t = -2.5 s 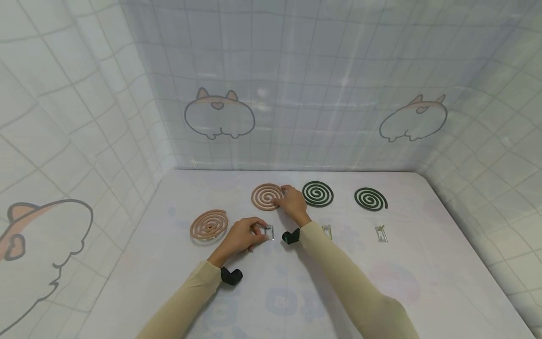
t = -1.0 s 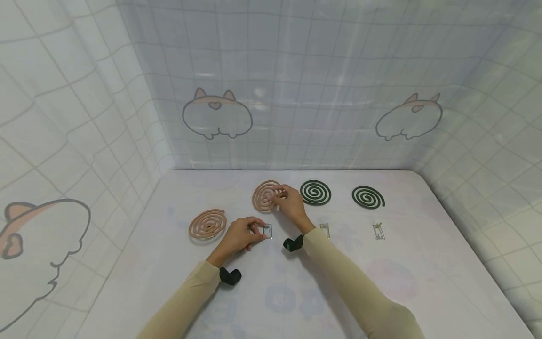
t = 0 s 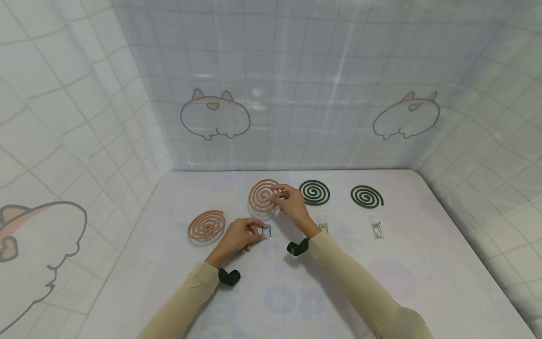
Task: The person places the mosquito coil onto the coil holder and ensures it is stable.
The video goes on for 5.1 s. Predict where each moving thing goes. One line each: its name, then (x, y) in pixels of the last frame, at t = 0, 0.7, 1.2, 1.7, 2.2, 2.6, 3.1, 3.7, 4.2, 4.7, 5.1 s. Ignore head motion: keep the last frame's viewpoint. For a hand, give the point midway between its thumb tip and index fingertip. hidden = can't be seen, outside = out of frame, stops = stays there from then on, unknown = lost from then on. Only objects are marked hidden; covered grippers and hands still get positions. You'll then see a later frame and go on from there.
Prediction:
tan spiral mosquito coil: (266, 196) (265, 197) (265, 200) (265, 205) (266, 210) (266, 214) (267, 217) stops
right hand: (262, 194) (262, 196) (263, 198) (264, 203) (265, 209) (266, 211) (266, 215) (261, 219) (263, 217) (261, 219) (261, 222)

